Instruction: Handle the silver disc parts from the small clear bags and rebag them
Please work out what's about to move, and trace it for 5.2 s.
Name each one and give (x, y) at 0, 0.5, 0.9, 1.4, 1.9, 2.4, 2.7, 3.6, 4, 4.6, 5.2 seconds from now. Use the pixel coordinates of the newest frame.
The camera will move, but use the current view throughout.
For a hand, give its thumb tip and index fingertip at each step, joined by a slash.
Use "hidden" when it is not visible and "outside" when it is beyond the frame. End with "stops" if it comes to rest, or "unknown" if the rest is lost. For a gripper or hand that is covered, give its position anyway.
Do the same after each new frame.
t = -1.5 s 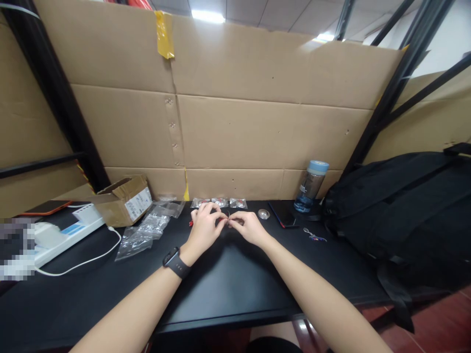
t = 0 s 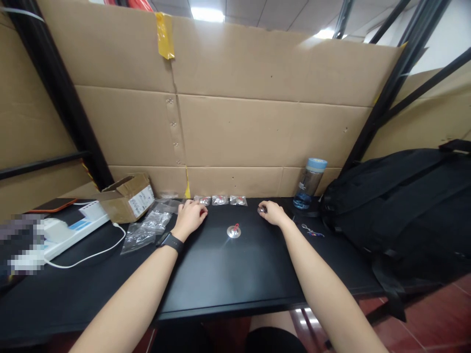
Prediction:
silver metal disc: (233, 232) (233, 232) (233, 232) (233, 232) (233, 232) (233, 232) (233, 232) (233, 232) (232, 232) (236, 207) (230, 215)
silver metal disc: (262, 210) (262, 210) (250, 205) (230, 209) (229, 211) (232, 214) (230, 212) (229, 219) (223, 224) (225, 216) (227, 216)
small red plastic peg: (236, 227) (236, 227) (236, 227) (236, 227) (236, 227) hidden hidden hidden hidden (240, 206) hidden
small red plastic peg: hidden hidden (219, 209) (226, 212) (227, 212) (230, 214) (229, 213) (233, 219) (224, 222) (221, 215) (224, 215)
left hand: (206, 213)/(206, 215) (207, 214)/(206, 216) (220, 210)/(220, 212) (227, 212)/(228, 213) (225, 213)/(227, 212) (227, 212)/(228, 213) (227, 214)/(228, 214) (229, 225)/(231, 221) (226, 221)/(227, 222) (222, 214)/(222, 218) (225, 215)/(227, 216)
right hand: (262, 214)/(259, 209) (264, 216)/(261, 209) (250, 214)/(247, 203) (229, 221)/(230, 204) (227, 222)/(232, 212) (236, 209)/(230, 219) (232, 214)/(231, 219) (237, 219)/(238, 221) (234, 231)/(231, 222) (241, 210)/(240, 212) (230, 214)/(230, 207)

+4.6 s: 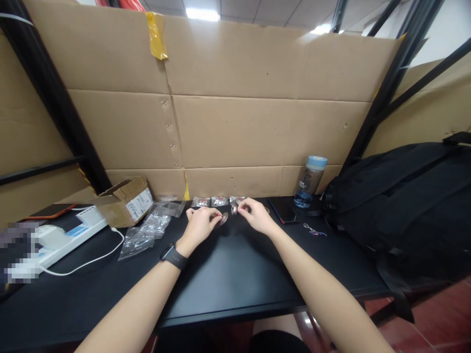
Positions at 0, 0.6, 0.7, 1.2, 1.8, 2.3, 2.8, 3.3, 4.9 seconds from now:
silver metal disc: (235, 208) (229, 217) (229, 219) (229, 215) (249, 204) (257, 225) (252, 226) (240, 225) hidden
silver metal disc: (224, 218) (226, 218) (227, 219) (229, 215) (248, 204) (257, 226) (252, 227) (240, 226) hidden
small clear plastic bag: (173, 208) (173, 208) (173, 208) (168, 208) (220, 210) (241, 221) (238, 221) (236, 221) (232, 217)
left hand: (220, 216)/(221, 219) (224, 216)/(226, 217) (224, 218)/(226, 218) (204, 205)/(203, 203) (218, 217)/(218, 219) (240, 245)/(247, 238) (243, 249)/(249, 237) (241, 248)/(248, 237) (228, 227)/(231, 218)
right hand: (240, 211)/(239, 213) (229, 215)/(229, 208) (228, 216)/(227, 209) (229, 219)/(228, 208) (244, 213)/(245, 201) (255, 237)/(256, 229) (249, 237)/(251, 229) (245, 227)/(242, 220) (238, 218)/(234, 219)

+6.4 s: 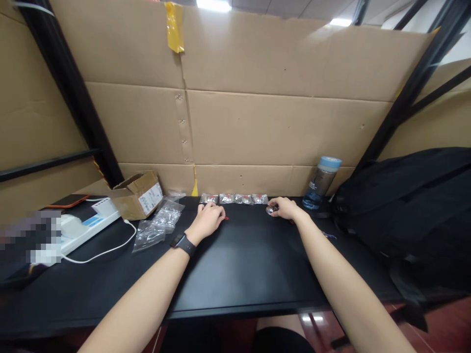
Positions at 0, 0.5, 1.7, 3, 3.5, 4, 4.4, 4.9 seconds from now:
silver metal disc: (272, 210) (238, 211) (236, 213) (242, 230) stops
silver metal disc: hidden hidden (272, 210) (269, 211) (271, 209) (256, 205) (240, 211) (239, 210)
small red plastic peg: (226, 218) (235, 213) (234, 213) (243, 226) stops
small red plastic peg: hidden hidden hidden hidden (211, 214) (234, 210) stops
left hand: (223, 216)/(223, 220) (236, 215)/(236, 214) (233, 216)/(234, 216) (211, 216)/(214, 212) (211, 215)/(209, 217) (233, 213)/(232, 211) (237, 212)/(238, 214) (235, 213)/(236, 214)
right hand: (273, 215)/(268, 206) (240, 222)/(238, 204) (235, 227)/(238, 211) (266, 217)/(265, 208) (269, 213)/(268, 209) (255, 212)/(253, 202) (242, 221)/(240, 208) (242, 214)/(242, 217)

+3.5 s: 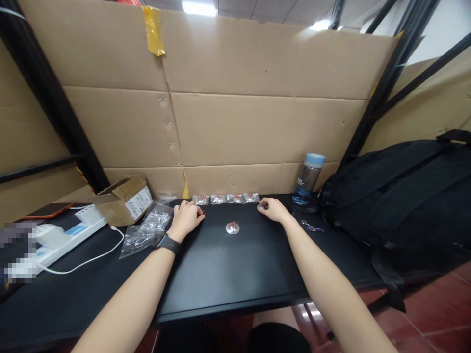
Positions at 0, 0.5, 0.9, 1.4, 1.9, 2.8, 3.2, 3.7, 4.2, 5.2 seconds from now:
silver metal disc: (233, 228) (233, 228) (233, 228) (233, 228) (233, 228) (233, 207) (229, 213) (233, 208) (233, 211) (249, 202)
silver metal disc: (262, 207) (245, 203) (227, 210) (227, 209) (229, 217) (224, 210) (228, 213) (232, 208) (232, 211) (249, 202)
small clear plastic bag: hidden hidden hidden hidden hidden hidden hidden hidden (162, 218) (225, 213)
small red plastic peg: (234, 225) (234, 225) (234, 225) (234, 225) (235, 218) (237, 205) hidden hidden hidden hidden
small red plastic peg: (202, 215) (224, 210) (224, 211) (225, 210) (224, 210) (221, 211) (225, 214) (227, 210) (227, 213) hidden
left hand: (202, 216)/(200, 218) (223, 212)/(222, 210) (226, 211)/(228, 213) (225, 212)/(225, 213) (231, 220)/(231, 219) (222, 212)/(222, 212) (226, 213)/(226, 214) (179, 223)/(180, 215) (183, 218)/(190, 206) (229, 226)/(233, 213)
right hand: (260, 210)/(259, 206) (244, 210)/(243, 200) (230, 219)/(228, 206) (230, 213)/(231, 216) (231, 214)/(232, 219) (234, 208)/(234, 209) (231, 212)/(230, 204) (234, 210)/(232, 203) (232, 213)/(231, 205) (246, 202)/(245, 195)

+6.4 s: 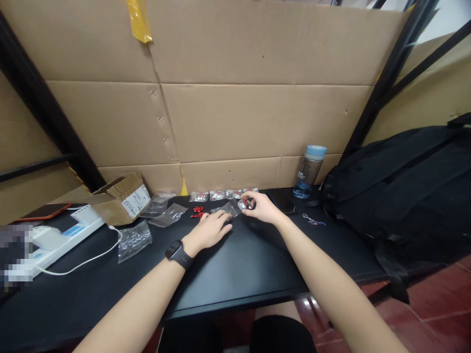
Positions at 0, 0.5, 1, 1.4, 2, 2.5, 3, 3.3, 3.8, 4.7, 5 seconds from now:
silver metal disc: (245, 204) (249, 210) (247, 213) (242, 216) (239, 214) (236, 212) hidden hidden hidden hidden hidden
silver metal disc: (244, 204) (248, 211) (246, 214) (242, 216) (238, 214) (236, 213) hidden hidden hidden hidden hidden
left hand: (231, 225)/(234, 218) (236, 227)/(235, 223) (236, 231)/(239, 222) (234, 232)/(239, 225) (237, 239)/(241, 229) (231, 232)/(235, 231) (218, 230)/(233, 217) (224, 224)/(230, 218) (224, 221)/(229, 214) (228, 223)/(229, 219) (224, 214)/(221, 217)
right hand: (244, 212)/(241, 200) (248, 218)/(245, 211) (246, 220)/(245, 214) (248, 220)/(242, 216) (245, 218)/(241, 210) (239, 218)/(237, 215) (242, 209)/(236, 209) (242, 218)/(239, 215) (237, 212)/(237, 212) (237, 218)/(231, 216) (235, 218)/(233, 208)

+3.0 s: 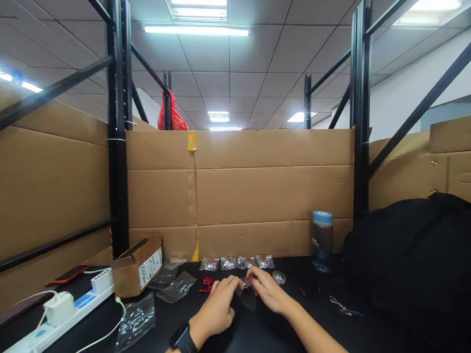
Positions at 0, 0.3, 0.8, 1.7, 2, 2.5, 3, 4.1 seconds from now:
small clear plastic bag: (247, 291) (244, 290) (242, 287) (241, 292) (240, 289) (255, 263) stops
silver metal disc: (279, 277) (279, 277) (279, 277) (279, 277) (279, 277) (277, 272) hidden (239, 277)
small red plastic peg: hidden hidden hidden hidden hidden (216, 289) (228, 284) (235, 281)
left hand: (228, 314)/(244, 296) (235, 305)/(241, 297) (235, 300)/(241, 290) (239, 304)/(240, 298) (234, 290)/(231, 294) (210, 287)/(213, 287) (227, 281)/(228, 283) (238, 281)/(237, 279)
right hand: (254, 284)/(248, 284) (255, 298)/(251, 293) (249, 288)/(249, 288) (249, 297)/(242, 293) (247, 296)/(244, 283) (274, 277)/(271, 269) unknown

